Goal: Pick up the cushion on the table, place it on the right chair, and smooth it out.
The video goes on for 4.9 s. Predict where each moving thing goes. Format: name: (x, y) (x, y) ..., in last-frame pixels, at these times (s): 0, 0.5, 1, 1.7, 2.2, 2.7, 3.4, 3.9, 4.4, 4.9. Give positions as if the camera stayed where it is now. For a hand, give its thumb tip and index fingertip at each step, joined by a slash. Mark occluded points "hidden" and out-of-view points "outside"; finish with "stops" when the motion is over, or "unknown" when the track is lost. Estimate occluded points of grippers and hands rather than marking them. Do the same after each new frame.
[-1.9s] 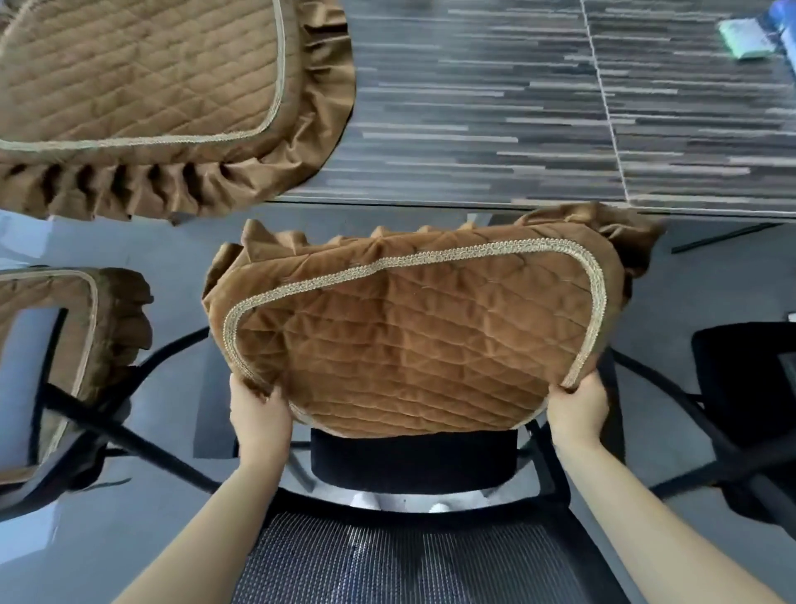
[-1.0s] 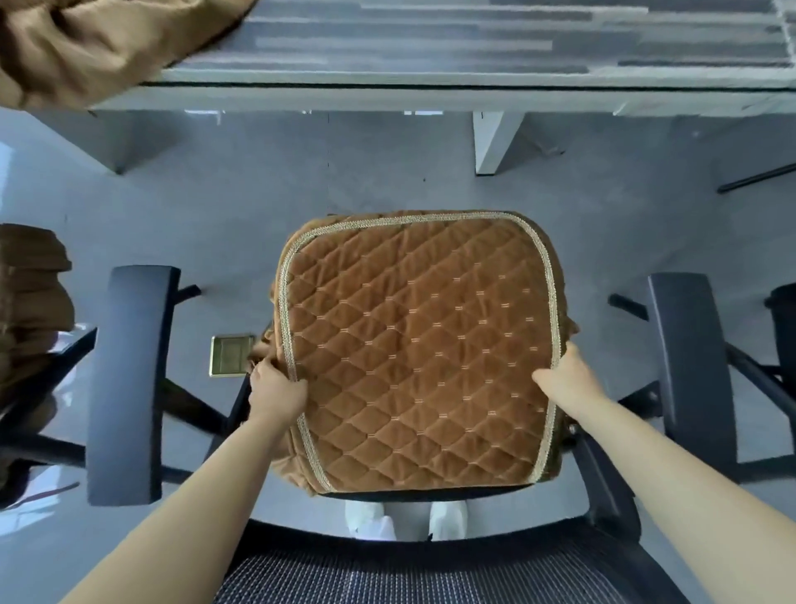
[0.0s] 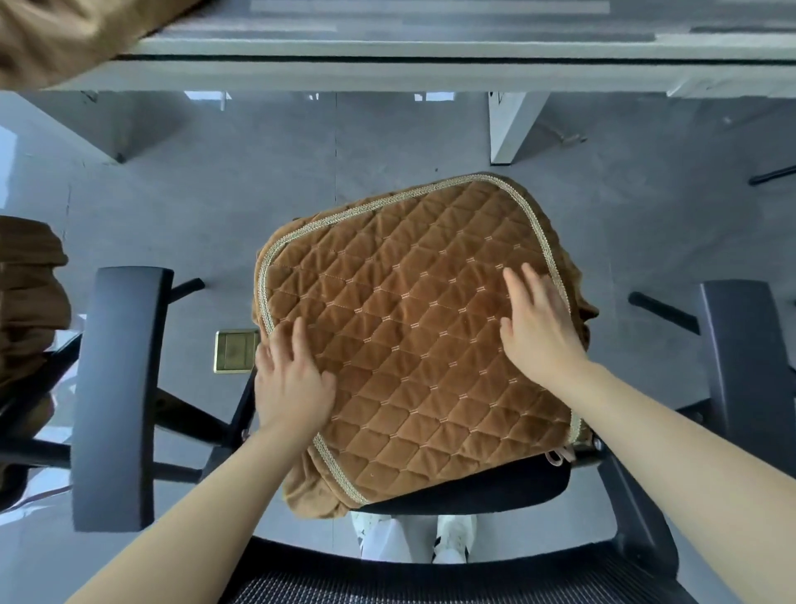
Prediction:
brown quilted ruffled cushion: (417, 339) (389, 341) stops
brown quilted ruffled cushion: (62, 31) (62, 31) (62, 31) (62, 31) (62, 31) outside outside hidden hidden hidden
left hand: (323, 370)/(292, 316) (403, 315)/(377, 272) (400, 341)/(377, 297) (321, 347)/(319, 316) outside outside outside unknown
right hand: (506, 316)/(515, 267) (443, 321)/(445, 277) (452, 342)/(458, 298) (436, 312)/(417, 245) outside outside outside unknown

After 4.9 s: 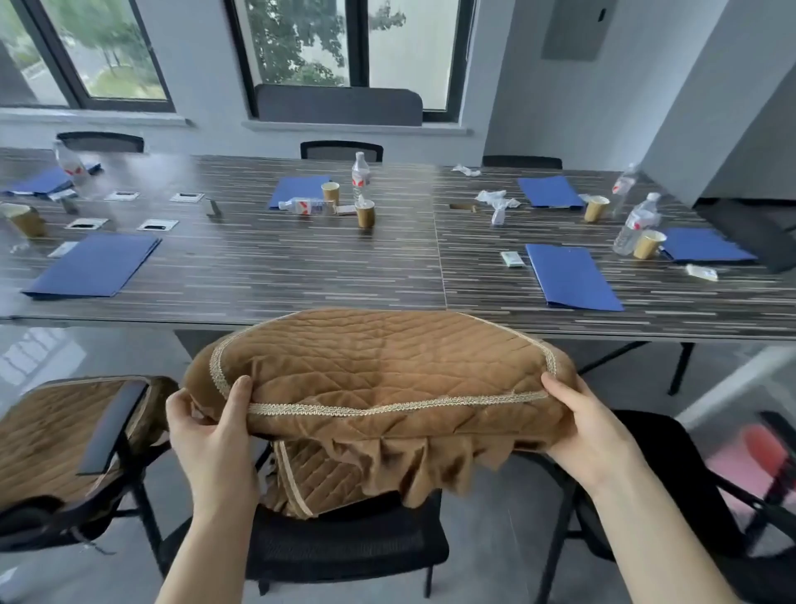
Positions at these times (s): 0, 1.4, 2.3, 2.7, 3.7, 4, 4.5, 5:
brown quilted ruffled cushion: (383, 376) outside outside outside outside outside outside (747, 348)
left hand: (241, 374)/(220, 380) (783, 472)/(711, 455) (720, 406)/(693, 402) outside outside outside outside (694, 370)/(682, 371)
right hand: (538, 376)/(529, 353) outside outside outside outside outside outside outside

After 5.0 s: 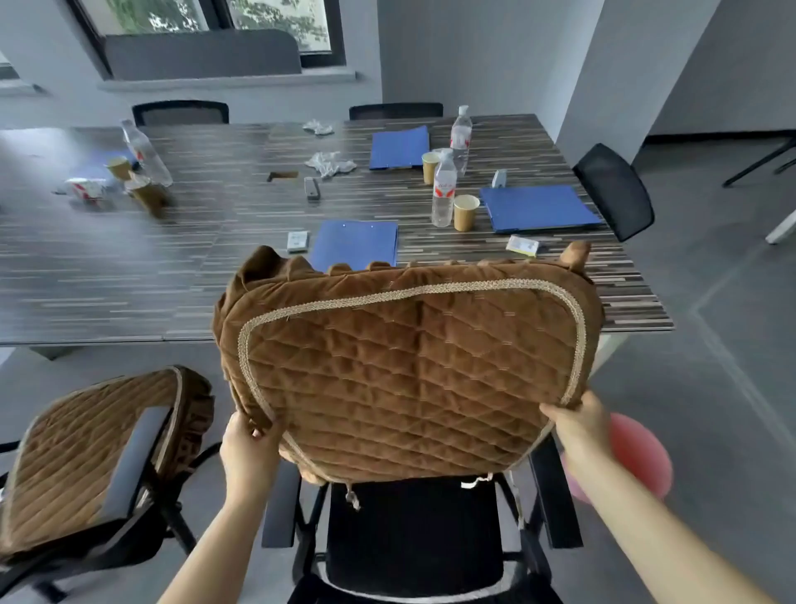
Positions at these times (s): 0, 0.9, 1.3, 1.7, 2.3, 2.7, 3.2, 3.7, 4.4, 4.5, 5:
brown quilted ruffled cushion: (410, 371) (412, 445) (413, 481) (415, 483) (413, 473) (413, 473) (413, 473) (413, 473) (416, 492) stops
left hand: (287, 415)/(271, 417) (334, 464)/(316, 456) (344, 508)/(322, 495) (349, 491)/(328, 486) (408, 477)/(406, 449) (408, 482)/(403, 455) (381, 498)/(368, 463) (353, 511)/(324, 511) (356, 484)/(329, 476) (353, 473)/(328, 469) (345, 474)/(325, 472)
right hand: (539, 410)/(550, 391) (506, 465)/(512, 454) (484, 486)/(494, 482) (473, 489)/(504, 481) (422, 471)/(425, 444) (423, 475)/(424, 449) (447, 487)/(447, 457) (480, 502)/(503, 493) (482, 469)/(499, 462) (477, 460)/(496, 457) (482, 463)/(501, 453)

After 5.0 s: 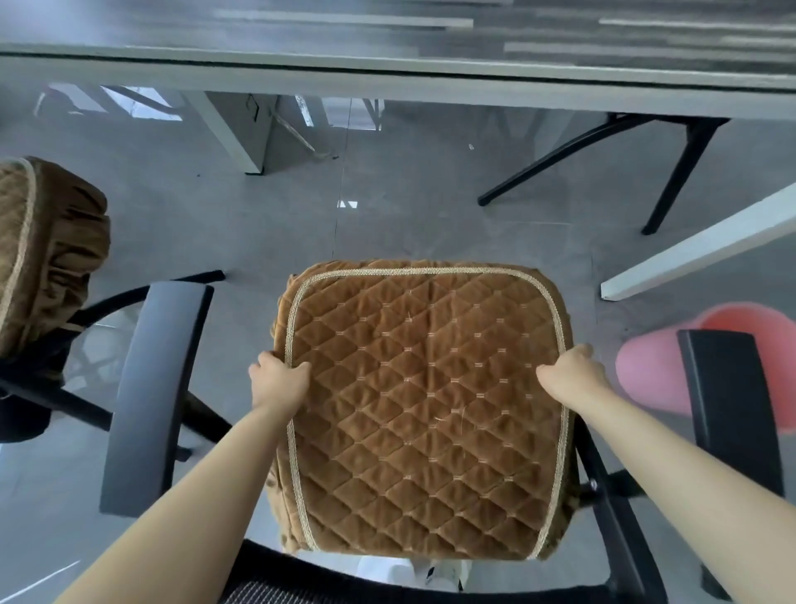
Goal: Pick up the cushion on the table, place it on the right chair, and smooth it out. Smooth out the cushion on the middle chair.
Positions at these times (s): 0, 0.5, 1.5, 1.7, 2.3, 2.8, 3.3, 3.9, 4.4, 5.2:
brown quilted ruffled cushion: (425, 408) (423, 395) (426, 397) (424, 400) (422, 398) (428, 388) stops
left hand: (302, 364)/(272, 356) (313, 273)/(307, 270) (310, 266)/(318, 267) (309, 265)/(317, 265) (301, 271)/(308, 276) (344, 364)/(328, 323) outside/(287, 554) unknown
right hand: (546, 372)/(582, 357) (489, 268)/(489, 255) (518, 278)/(535, 280) (538, 286)/(543, 279) (539, 293)/(547, 289) (508, 379)/(530, 339) outside/(458, 579) unknown

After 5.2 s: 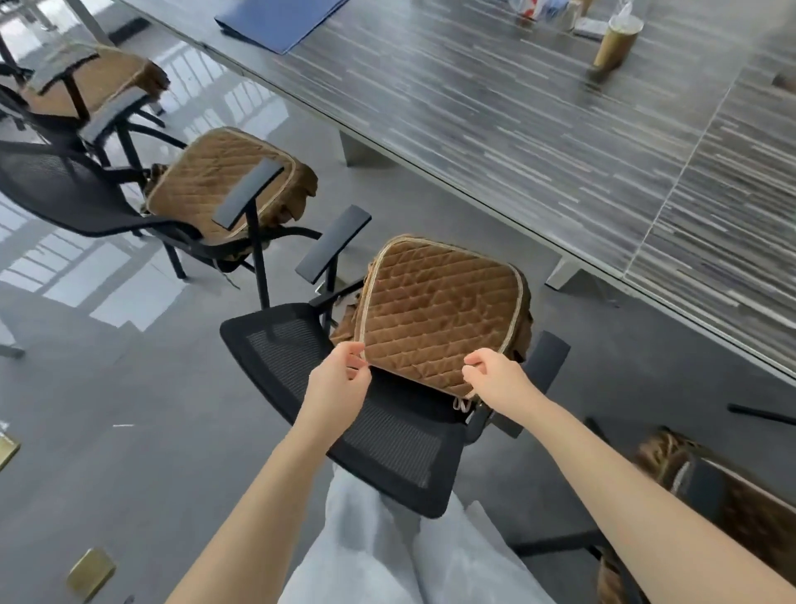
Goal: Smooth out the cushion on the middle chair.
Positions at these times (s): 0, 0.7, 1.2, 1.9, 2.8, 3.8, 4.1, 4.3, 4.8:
brown quilted ruffled cushion: (438, 314) (438, 314) (435, 313) (433, 316) (429, 328) stops
left hand: (362, 363)/(366, 344) (361, 313)/(358, 315) (373, 308)/(361, 307) (375, 286)/(368, 272) (364, 308)/(356, 296) (405, 259)/(396, 253) (410, 261)/(399, 254) (411, 262)/(400, 254) (396, 267)/(393, 257)
right hand: (466, 364)/(464, 358) (461, 351)/(469, 354) (495, 330)/(525, 329) (489, 355)/(523, 339) (471, 381)/(502, 354) (516, 318)/(522, 306) (519, 320)/(525, 311) (523, 321)/(532, 315) (507, 322)/(525, 311)

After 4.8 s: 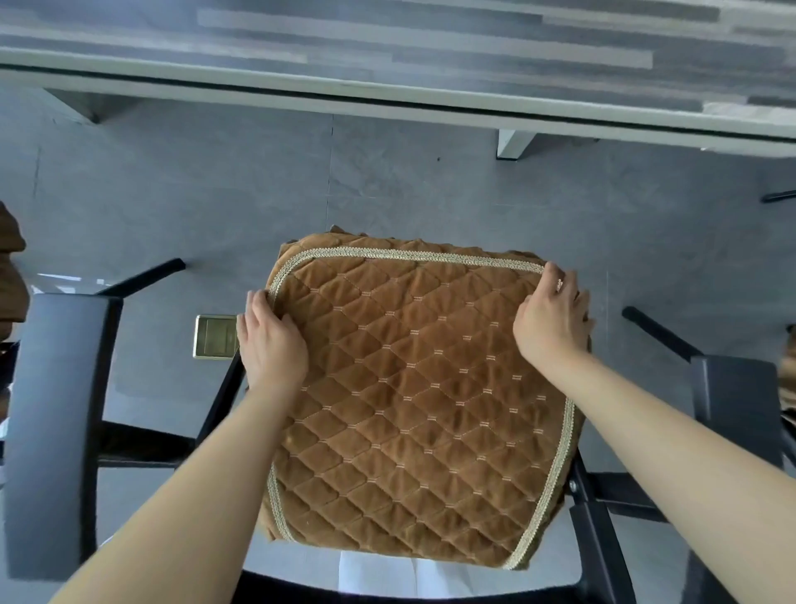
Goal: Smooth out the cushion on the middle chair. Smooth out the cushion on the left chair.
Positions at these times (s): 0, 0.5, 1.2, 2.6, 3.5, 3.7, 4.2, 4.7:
brown quilted ruffled cushion: (417, 399) (402, 368) stops
light brown quilted ruffled cushion: (11, 268) (11, 268) (11, 268) (11, 268) (11, 268) outside outside outside
left hand: (280, 316)/(261, 295) (290, 418)/(265, 371) unknown
right hand: (534, 304)/(554, 265) (534, 378)/(562, 334) outside unknown

